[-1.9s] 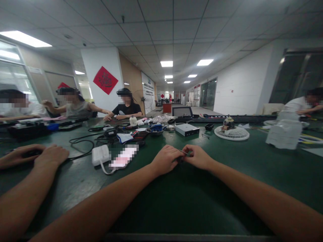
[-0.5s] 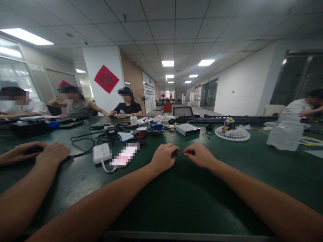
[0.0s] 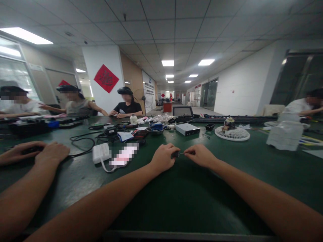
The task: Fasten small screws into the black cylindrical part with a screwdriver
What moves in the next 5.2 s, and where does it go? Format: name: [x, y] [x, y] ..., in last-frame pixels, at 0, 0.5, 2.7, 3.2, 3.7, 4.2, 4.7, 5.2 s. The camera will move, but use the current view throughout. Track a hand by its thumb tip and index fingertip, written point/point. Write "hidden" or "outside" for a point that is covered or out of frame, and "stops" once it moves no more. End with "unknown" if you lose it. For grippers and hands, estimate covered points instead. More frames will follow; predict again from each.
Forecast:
black cylindrical part: [176, 155] [176, 156] [186, 142] [176, 154] [178, 155] [177, 153] [174, 152] [175, 154]
small red-handled screwdriver: [188, 153] [188, 156] hidden [188, 146] [187, 148] [187, 151] [187, 152] [188, 154]
left hand: [174, 157]/[180, 151] [175, 158]/[181, 152] [195, 151]/[196, 139] [178, 158]/[181, 152] [181, 161]/[184, 152] [179, 158]/[183, 151] [174, 156]/[177, 151] [176, 157]/[180, 152]
right hand: [186, 155]/[182, 155] [186, 158]/[183, 160] [187, 148]/[186, 149] [185, 152]/[185, 150] [185, 154]/[183, 152] [184, 153]/[183, 150] [186, 154]/[182, 153] [186, 155]/[182, 155]

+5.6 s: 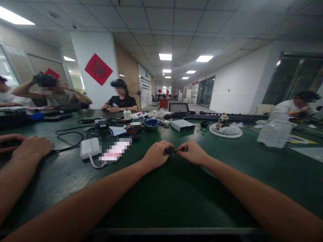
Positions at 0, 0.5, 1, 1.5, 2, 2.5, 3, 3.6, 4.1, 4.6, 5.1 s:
left hand: [169, 154]/[174, 149] [168, 150]/[170, 144] [168, 153]/[171, 148] [172, 158]/[176, 151] [174, 161]/[177, 155] [167, 152]/[169, 147] [168, 154]/[171, 148] [170, 156]/[173, 149] [171, 158]/[174, 150] [168, 153]/[175, 150] [168, 153]/[171, 147]
right hand: [178, 153]/[175, 153] [181, 151]/[182, 151] [182, 149]/[185, 148] [177, 152]/[176, 149] [178, 155]/[180, 153] [178, 152]/[174, 149] [179, 155]/[175, 154] [180, 152]/[175, 151] [180, 153]/[176, 153] [179, 152]/[178, 153] [177, 159]/[180, 155]

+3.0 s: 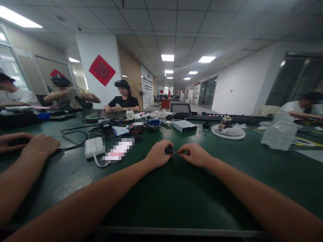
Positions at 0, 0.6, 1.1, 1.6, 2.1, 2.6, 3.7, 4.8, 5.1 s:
black cylindrical part: [169, 151] [171, 152] [172, 153] [173, 152] [170, 150] [173, 149] [174, 152] stops
small red-handled screwdriver: [182, 152] [184, 150] [184, 152] [184, 150] [182, 151] [185, 143] [187, 142] [184, 147] [181, 149]
left hand: [170, 155]/[173, 148] [173, 156]/[175, 150] [174, 158]/[177, 150] [171, 153]/[177, 150] [170, 154]/[173, 148] [175, 154]/[176, 146] [177, 157]/[178, 148] [175, 158]/[180, 153] [175, 157]/[178, 152]
right hand: [181, 155]/[177, 154] [182, 152]/[178, 151] [182, 154]/[178, 153] [181, 152]/[180, 153] [180, 159]/[182, 156] [183, 150]/[181, 146] [180, 151]/[179, 148] [180, 153]/[179, 150] [179, 153]/[176, 147]

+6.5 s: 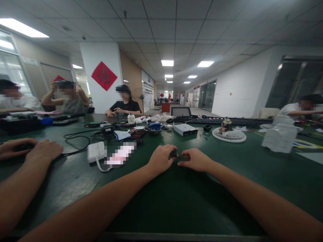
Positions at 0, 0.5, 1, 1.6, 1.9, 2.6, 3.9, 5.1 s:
left hand: [174, 157]/[177, 152] [173, 158]/[174, 152] [179, 164]/[182, 155] [173, 158]/[175, 152] [173, 159]/[175, 153] [173, 160]/[177, 154] [170, 155]/[172, 149] [179, 166]/[182, 158]
right hand: [179, 164]/[181, 161] [182, 155]/[180, 154] [181, 160]/[182, 155] [182, 153]/[179, 151] [183, 155]/[178, 154] [183, 158]/[178, 158] [185, 174]/[185, 171] [181, 161]/[183, 158]

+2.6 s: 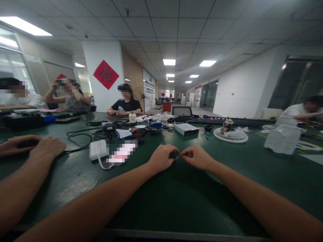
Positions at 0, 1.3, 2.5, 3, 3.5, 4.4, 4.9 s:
left hand: [175, 159]/[178, 153] [171, 154]/[173, 148] [180, 166]/[183, 157] [173, 156]/[175, 150] [175, 159]/[177, 152] [175, 159]/[180, 154] [173, 155]/[177, 150]
right hand: [184, 157]/[180, 157] [186, 174]/[186, 171] [182, 160]/[184, 157] [185, 152]/[183, 152] [185, 156]/[181, 156] [185, 157]/[181, 158] [183, 159]/[184, 159]

